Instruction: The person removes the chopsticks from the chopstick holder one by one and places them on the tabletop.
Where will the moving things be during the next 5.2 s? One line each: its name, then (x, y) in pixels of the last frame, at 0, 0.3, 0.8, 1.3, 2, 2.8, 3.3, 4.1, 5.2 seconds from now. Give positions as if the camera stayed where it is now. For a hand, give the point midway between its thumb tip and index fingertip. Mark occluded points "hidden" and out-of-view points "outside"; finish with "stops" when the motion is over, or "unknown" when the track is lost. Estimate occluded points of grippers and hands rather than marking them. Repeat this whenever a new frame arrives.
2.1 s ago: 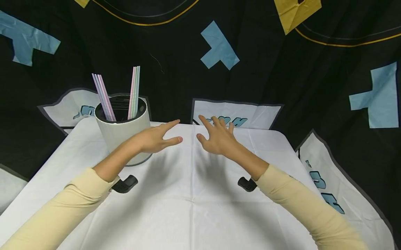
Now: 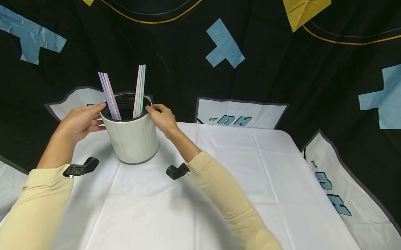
white cylindrical chopstick holder: (130, 132) (131, 131) (140, 133) (160, 137) (192, 146) stops
light blue chopstick: (142, 97) (142, 97) (142, 97) (142, 97) (142, 97) (142, 97) (142, 97) (219, 112) (271, 126)
left hand: (107, 104) (108, 105) (116, 106) (139, 112) (173, 122) (179, 116) stops
right hand: (150, 106) (150, 106) (160, 108) (182, 113) (215, 122) (218, 123) (220, 114) (218, 113) (273, 117)

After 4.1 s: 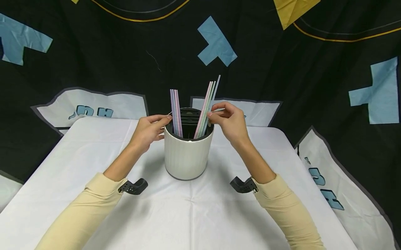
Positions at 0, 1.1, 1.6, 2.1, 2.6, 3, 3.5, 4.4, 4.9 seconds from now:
light blue chopstick: (210, 111) (264, 124) (270, 148) (271, 160) (271, 162) stops
right hand: (210, 111) (266, 115) (270, 139) (270, 150) (269, 153) (270, 152) (250, 123) (209, 119) (211, 113)

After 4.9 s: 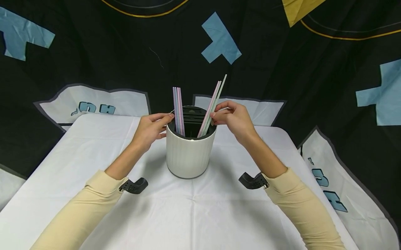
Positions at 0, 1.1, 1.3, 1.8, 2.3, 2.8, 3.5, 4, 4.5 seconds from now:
pale green chopstick: (214, 109) (267, 102) (271, 117) (270, 146) (267, 159) (268, 162) stops
right hand: (214, 112) (270, 95) (272, 110) (272, 138) (266, 150) (267, 153) (264, 141) (242, 118) (218, 116)

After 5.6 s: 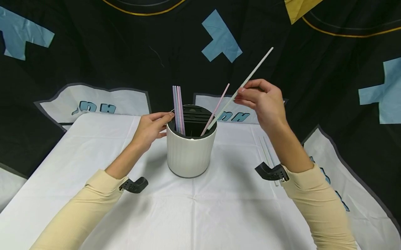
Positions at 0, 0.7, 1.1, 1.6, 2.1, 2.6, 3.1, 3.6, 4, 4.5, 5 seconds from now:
pale green chopstick: (241, 88) (268, 111) (266, 134) (264, 155) (264, 161) stops
pink chopstick: (214, 112) (214, 112) (214, 112) (214, 112) (214, 112) (214, 112) (214, 112) (214, 112) (214, 112) (218, 106) (252, 80)
right hand: (243, 87) (271, 106) (268, 128) (265, 146) (263, 151) (263, 152) (257, 133) (230, 112) (215, 114) (220, 105) (257, 74)

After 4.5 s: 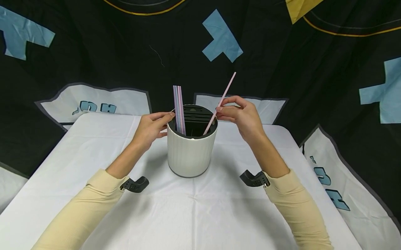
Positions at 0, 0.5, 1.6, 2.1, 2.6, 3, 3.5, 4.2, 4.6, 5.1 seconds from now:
pink chopstick: (219, 106) (253, 80) (258, 151) (259, 158) (259, 160) stops
right hand: (221, 105) (258, 74) (259, 142) (258, 149) (258, 150) (259, 145) (243, 120) (195, 110) (186, 113) (185, 113)

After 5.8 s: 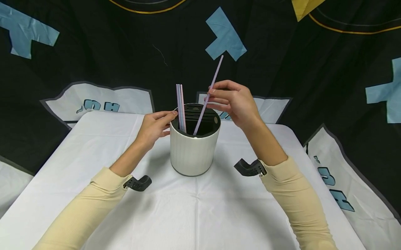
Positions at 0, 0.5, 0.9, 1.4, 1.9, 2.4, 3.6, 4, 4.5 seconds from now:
lavender chopstick: (208, 96) (238, 80) (250, 104) (254, 136) (257, 155) (256, 159) stops
right hand: (213, 88) (246, 65) (254, 88) (257, 122) (256, 141) (255, 145) (234, 109) (197, 108) (185, 117)

